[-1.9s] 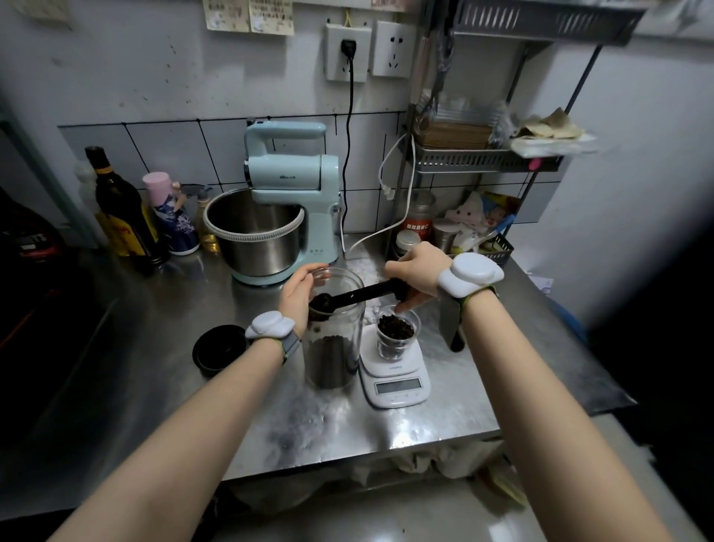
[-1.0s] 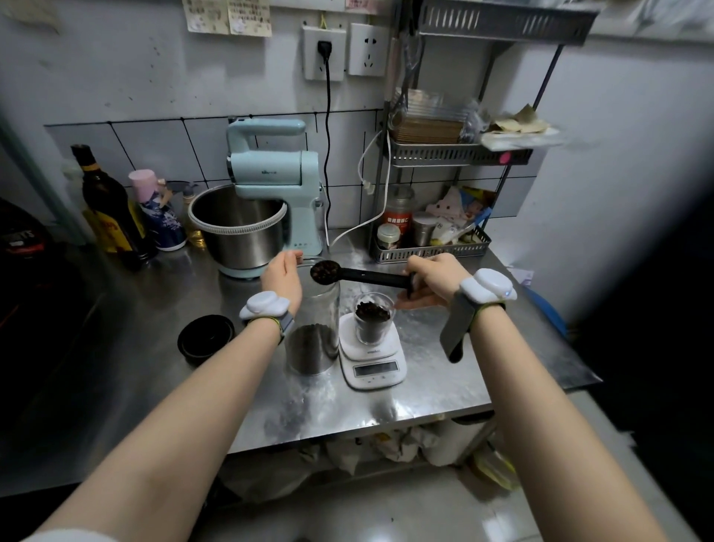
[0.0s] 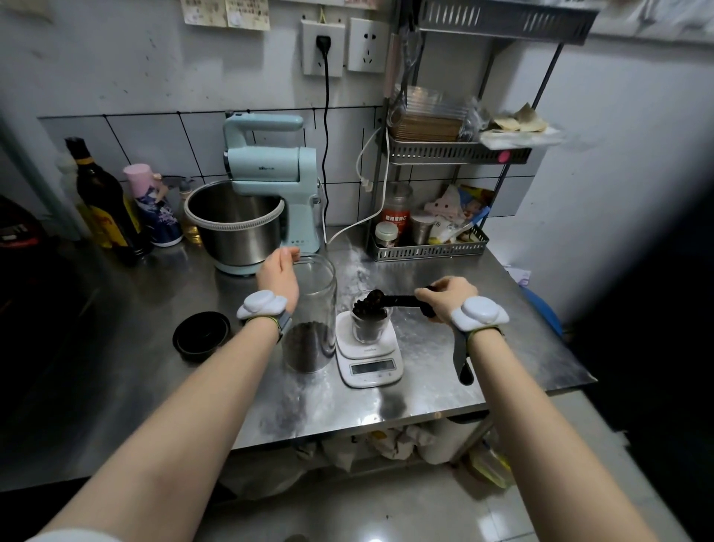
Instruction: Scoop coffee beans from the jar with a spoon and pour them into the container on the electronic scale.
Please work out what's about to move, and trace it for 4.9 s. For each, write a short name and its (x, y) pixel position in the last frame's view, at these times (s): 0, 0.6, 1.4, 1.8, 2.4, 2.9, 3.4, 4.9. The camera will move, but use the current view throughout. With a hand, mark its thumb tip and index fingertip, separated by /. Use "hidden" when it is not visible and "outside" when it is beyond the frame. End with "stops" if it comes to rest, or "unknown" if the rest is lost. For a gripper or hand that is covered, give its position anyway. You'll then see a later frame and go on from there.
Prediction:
black plastic measuring spoon: (398, 301) (389, 298) (388, 275) (335, 235) (302, 279) hidden hidden (327, 275)
left hand: (283, 249)/(298, 252) (283, 251)/(300, 251) (284, 252)/(300, 252) (284, 253)/(301, 253) (290, 260)/(301, 251) (286, 268)/(303, 252) stops
right hand: (415, 290)/(422, 301) (402, 303)/(402, 285) (397, 277)/(395, 259) (351, 231)/(349, 209) (297, 278)/(307, 276) (310, 275)/(305, 274) unknown

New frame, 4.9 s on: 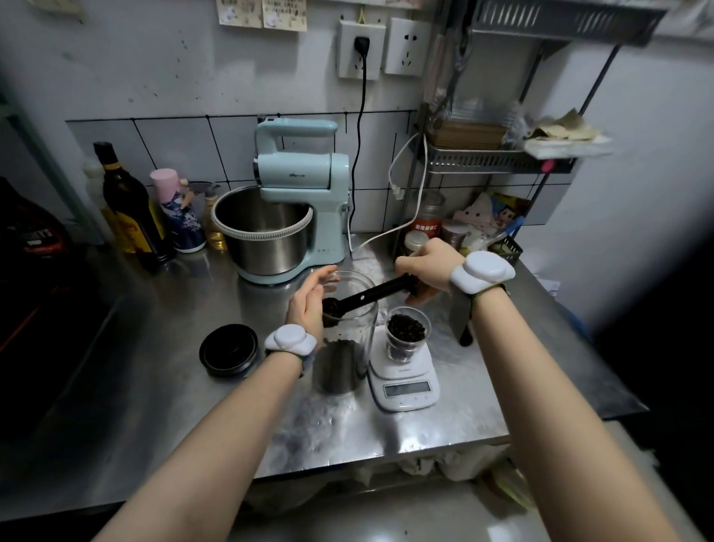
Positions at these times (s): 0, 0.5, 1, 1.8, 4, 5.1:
black plastic measuring spoon: (368, 296) (386, 291) (413, 290) (452, 329) (435, 344) (435, 337)
right hand: (398, 271)/(407, 282) (431, 277)/(429, 288) (461, 286)/(454, 292) (490, 339)/(491, 352) (464, 358)/(464, 362) (452, 362)/(448, 328)

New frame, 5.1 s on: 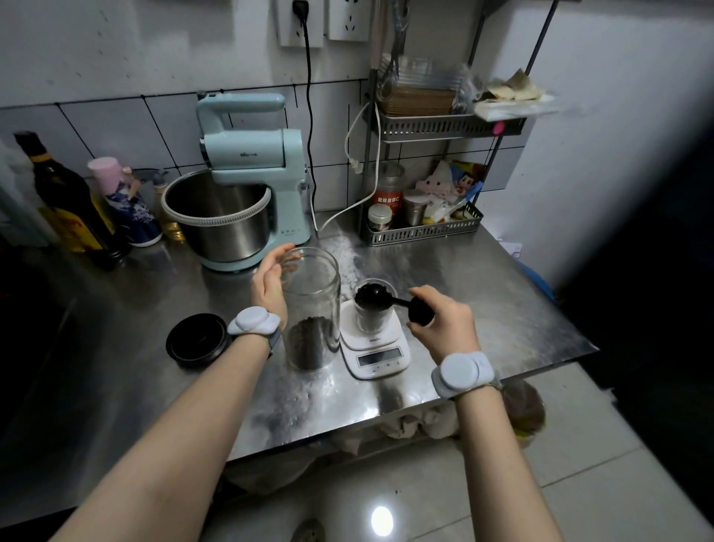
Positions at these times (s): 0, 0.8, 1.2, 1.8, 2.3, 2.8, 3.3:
right hand: (416, 325)/(410, 293) (432, 302)/(431, 310) (432, 323)/(429, 339) (424, 322)/(422, 335) (433, 317)/(432, 331) (439, 309)/(438, 325) (424, 308)/(424, 317)

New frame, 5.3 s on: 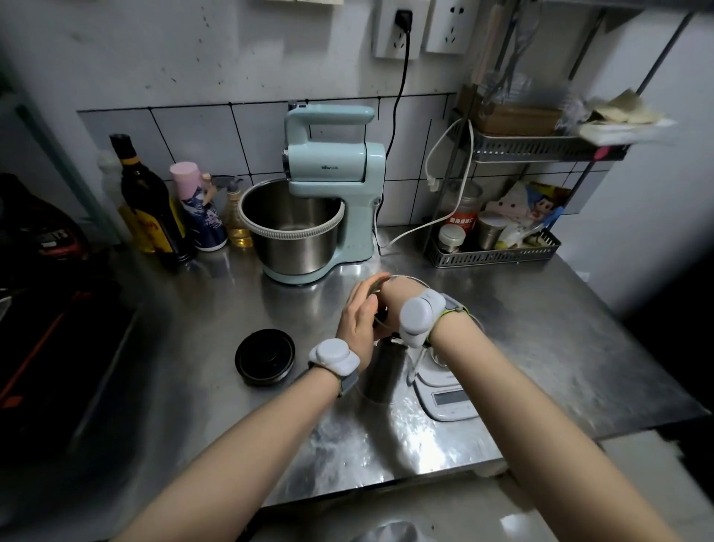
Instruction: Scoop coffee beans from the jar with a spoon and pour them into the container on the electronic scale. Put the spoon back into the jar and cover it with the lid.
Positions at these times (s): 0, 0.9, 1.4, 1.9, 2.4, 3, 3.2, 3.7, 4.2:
black plastic measuring spoon: (380, 311) (386, 325) (389, 333) stops
round black jar lid: (264, 356) (264, 356) (264, 356) (266, 355) (272, 334) (284, 247) (328, 232) (395, 238) (394, 257)
left hand: (377, 294)/(391, 276) (313, 323)/(314, 319) (234, 356)/(237, 345) (229, 359)/(233, 356) (236, 336)/(235, 329) (260, 254)/(250, 245) (307, 236)/(293, 230) (371, 237)/(366, 236) (362, 249)/(354, 244)
right hand: (383, 314)/(385, 311) (313, 283)/(314, 283) (299, 340)/(304, 337) (291, 351)/(291, 360) (296, 332)/(301, 326) (298, 211)/(327, 217) (356, 188)/(375, 196) (429, 213)/(421, 213) (420, 250)/(417, 235)

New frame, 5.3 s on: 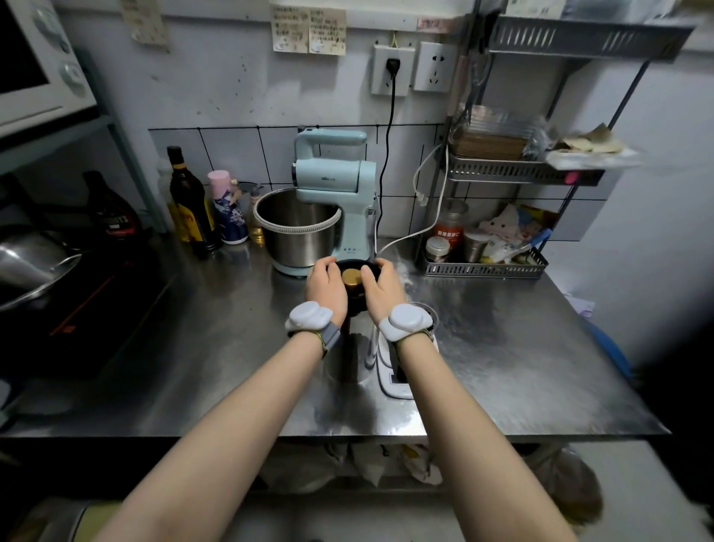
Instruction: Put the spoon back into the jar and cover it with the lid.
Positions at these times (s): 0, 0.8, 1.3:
right hand: (364, 267)/(374, 260) (367, 255)/(360, 247) (361, 255)/(353, 247)

